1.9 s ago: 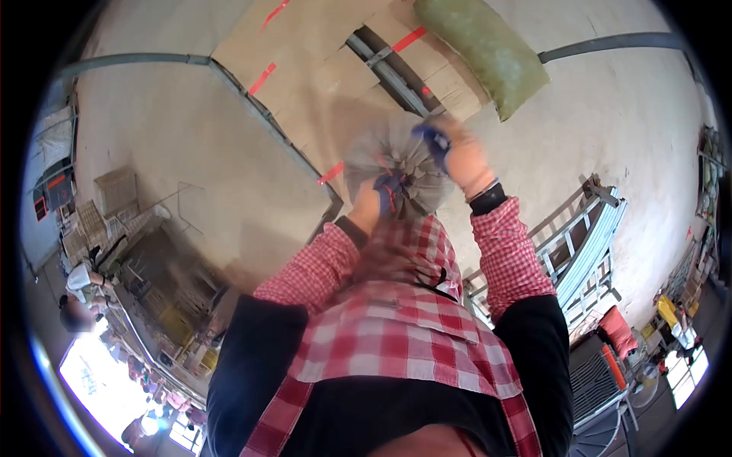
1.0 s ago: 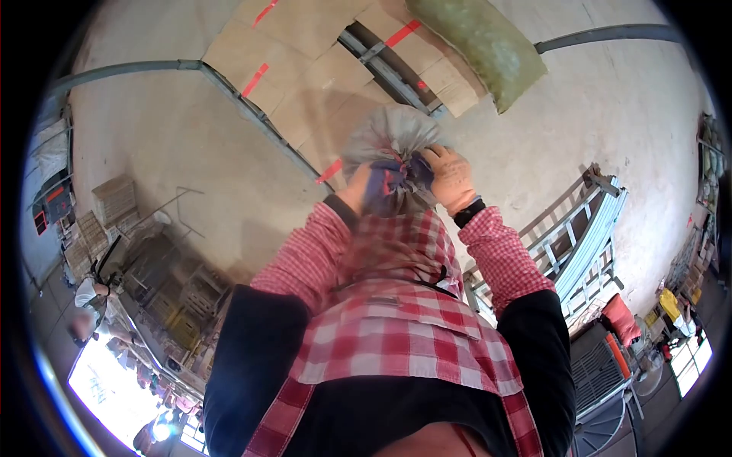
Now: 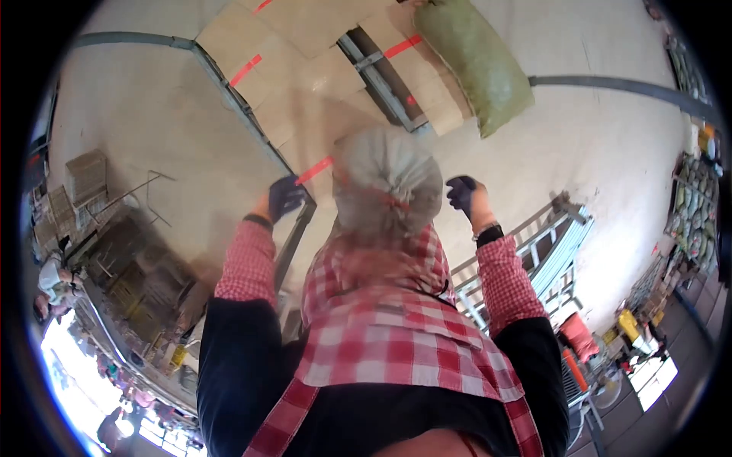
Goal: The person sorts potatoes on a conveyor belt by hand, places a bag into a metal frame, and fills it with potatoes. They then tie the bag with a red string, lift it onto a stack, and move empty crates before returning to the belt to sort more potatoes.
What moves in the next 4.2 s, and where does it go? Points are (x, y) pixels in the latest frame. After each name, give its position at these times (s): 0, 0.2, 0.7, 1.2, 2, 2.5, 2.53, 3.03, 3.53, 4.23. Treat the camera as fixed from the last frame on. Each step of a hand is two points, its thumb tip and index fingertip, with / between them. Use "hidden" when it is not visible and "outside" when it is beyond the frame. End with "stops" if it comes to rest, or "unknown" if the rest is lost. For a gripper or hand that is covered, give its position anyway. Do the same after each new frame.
filled gray-green woven sack: (387, 183) (387, 183) (392, 204) (394, 194) (400, 58) (403, 77) (403, 76) (393, 90) (451, 39) (483, 36)
filled olive-green woven sack: (478, 63) (478, 63) (478, 63) (478, 63) (478, 63) (478, 63) (478, 63) (478, 63) (457, 67) (474, 39)
left hand: (295, 181)/(302, 177) (311, 195)/(317, 200) (349, 190)/(361, 197) (352, 191)/(363, 196) unknown
right hand: (450, 180)/(444, 182) (453, 167)/(448, 167) (418, 159)/(415, 160) (418, 140)/(415, 139) (426, 37)/(423, 33) (461, 112)/(459, 112) (463, 111)/(460, 112) (456, 113)/(453, 111) (492, 132)/(489, 131) (484, 112)/(476, 109)

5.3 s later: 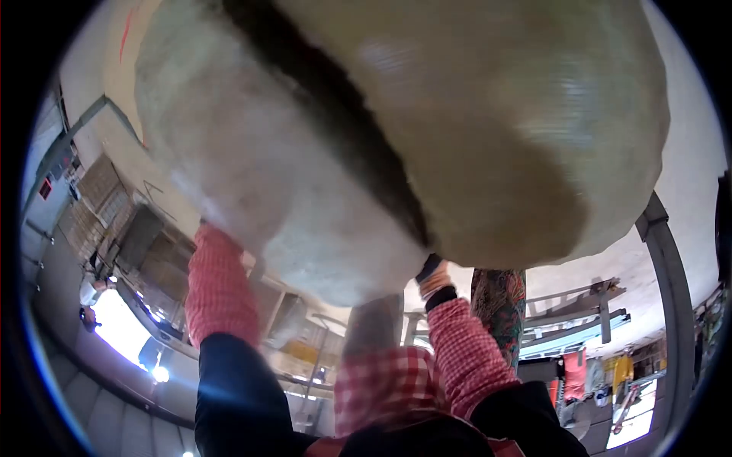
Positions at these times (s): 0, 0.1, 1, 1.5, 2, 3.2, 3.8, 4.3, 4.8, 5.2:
filled gray-green woven sack: (269, 171) (272, 174) (176, 211) (188, 340) stops
white plastic crate: hidden hidden hidden (241, 353) (241, 353) (244, 350) (213, 358) (173, 349) (161, 348) (163, 346)
white plastic crate: hidden hidden hidden (260, 303) (260, 303) (260, 303) (260, 303) (262, 309) (266, 329) (234, 363)
left hand: (210, 174)/(222, 164) (207, 173)/(219, 163) (264, 224)/(272, 208) (394, 410)/(394, 405) (366, 405)/(364, 398) (276, 373)/(277, 366) (229, 384)/(227, 382) (258, 336)/(256, 332) (255, 349)/(257, 347) (230, 385)/(228, 379)
right hand: (424, 238)/(414, 223) (410, 244)/(408, 227) (445, 329)/(442, 311) (312, 280)/(306, 271) (281, 416)/(283, 410) (209, 360)/(211, 356) (201, 378)/(202, 377) (172, 378)/(172, 375) (152, 375)/(154, 371) (153, 371)/(157, 367)

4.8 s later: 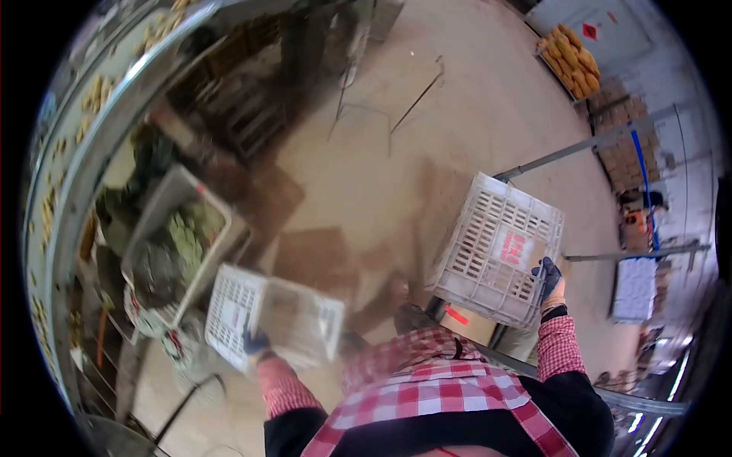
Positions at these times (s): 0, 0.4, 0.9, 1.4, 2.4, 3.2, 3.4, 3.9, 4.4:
white plastic crate: (498, 251) (495, 257) (495, 252) (494, 235) (477, 125) (378, 66) stops
white plastic crate: (274, 320) (227, 305) (372, 19) (486, 47) outside outside outside outside outside
left hand: (255, 327)/(247, 323) (245, 358)/(230, 331) unknown
right hand: (546, 258)/(539, 262) (541, 270)/(532, 274) (544, 273)/(534, 270) (536, 268)/(526, 264) (497, 123)/(488, 119) (406, 66)/(403, 66) (413, 70)/(407, 72) (473, 153)/(472, 156) (320, 258)/(312, 256)

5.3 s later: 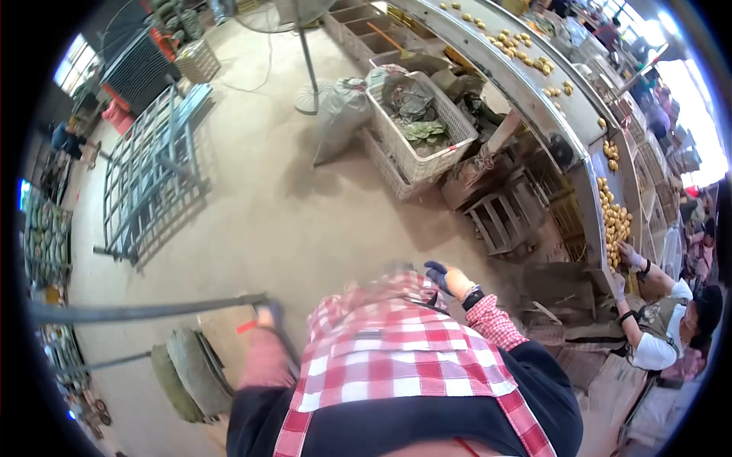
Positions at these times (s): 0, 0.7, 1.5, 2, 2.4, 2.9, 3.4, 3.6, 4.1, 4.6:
stuffed gray-green sack with red drawstring: (387, 80) (387, 80) (385, 73) (383, 46) (386, 9) outside (461, 52) (472, 34) (458, 59) (452, 38)
left hand: (276, 302)/(278, 299) (321, 113)/(323, 119) (392, 70)/(392, 72) (385, 37)/(386, 40) outside outside outside (484, 5)/(480, 9) (479, 22)/(481, 27) outside/(470, 5)
right hand: (430, 275)/(428, 267) (465, 28)/(471, 26) (465, 24)/(473, 30) (467, 25)/(472, 29) (467, 26)/(471, 26) (414, 0)/outside (479, 72)/(495, 67) (505, 61)/(516, 58) (492, 44)/(496, 45) (485, 38)/(491, 34)

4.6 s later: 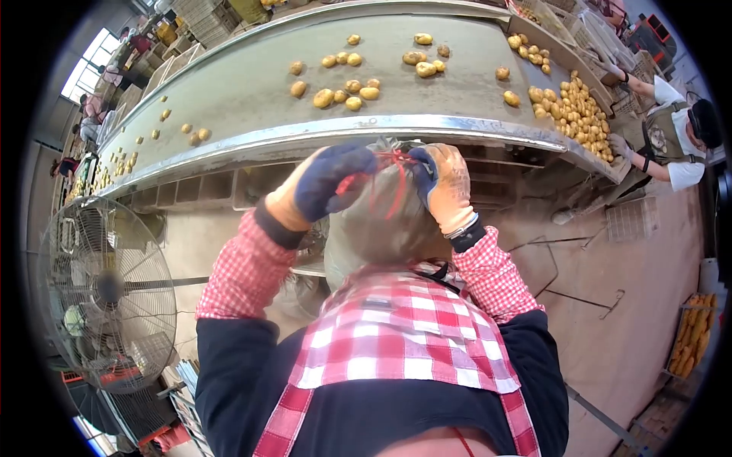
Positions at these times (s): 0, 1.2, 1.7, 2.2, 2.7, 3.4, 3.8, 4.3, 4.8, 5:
stuffed gray-green sack with red drawstring: (377, 211) (322, 213) (289, 209) (299, 230) (331, 228) (302, 224) (299, 227) (283, 247) (344, 259) (337, 259)
empty gray-green woven bag: hidden hidden hidden hidden hidden hidden hidden (215, 260) (318, 282) (292, 293)
left hand: (362, 170)/(373, 174) (270, 229)/(266, 256) (224, 228)/(241, 243) (234, 230)/(240, 241) (220, 203)/(220, 182) (230, 221)/(227, 200) (221, 221)/(217, 200) (205, 214)/(209, 205) (214, 277)/(224, 263) (217, 318)/(217, 289)
right hand: (416, 167)/(415, 151) (430, 228)/(419, 265) (310, 245)/(312, 251) (346, 242)/(357, 270) (355, 194)/(354, 168) (455, 215)/(445, 201) (294, 259)/(284, 245) (243, 275)/(226, 265) (345, 286)/(338, 271) (342, 287)/(335, 274)

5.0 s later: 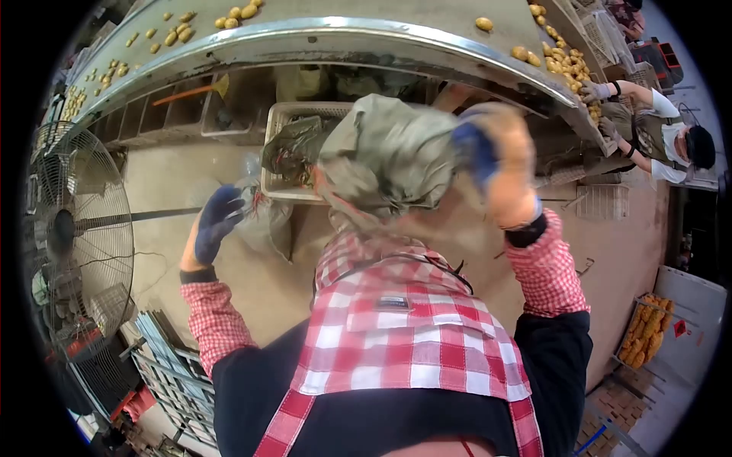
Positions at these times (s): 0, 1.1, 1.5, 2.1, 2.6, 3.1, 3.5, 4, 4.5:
empty gray-green woven bag: (403, 151) (590, 266) (600, 273) (578, 254) (576, 246) (565, 224) (553, 212) (554, 231) (558, 237)
left hand: (230, 221)/(229, 185) (591, 270)/(595, 260) (580, 266)/(592, 256) (574, 263)/(572, 249) (577, 265)/(580, 256) (555, 228)/(551, 222) (542, 206)/(540, 200) (541, 252)/(536, 242) (547, 267)/(546, 273)
right hand: (475, 143)/(474, 126) (581, 315)/(580, 310) (611, 283)/(607, 279) (585, 254)/(578, 249) (585, 261)/(581, 250) (577, 207)/(571, 200) (563, 193)/(559, 193) (572, 240)/(570, 235) (581, 249)/(579, 247)

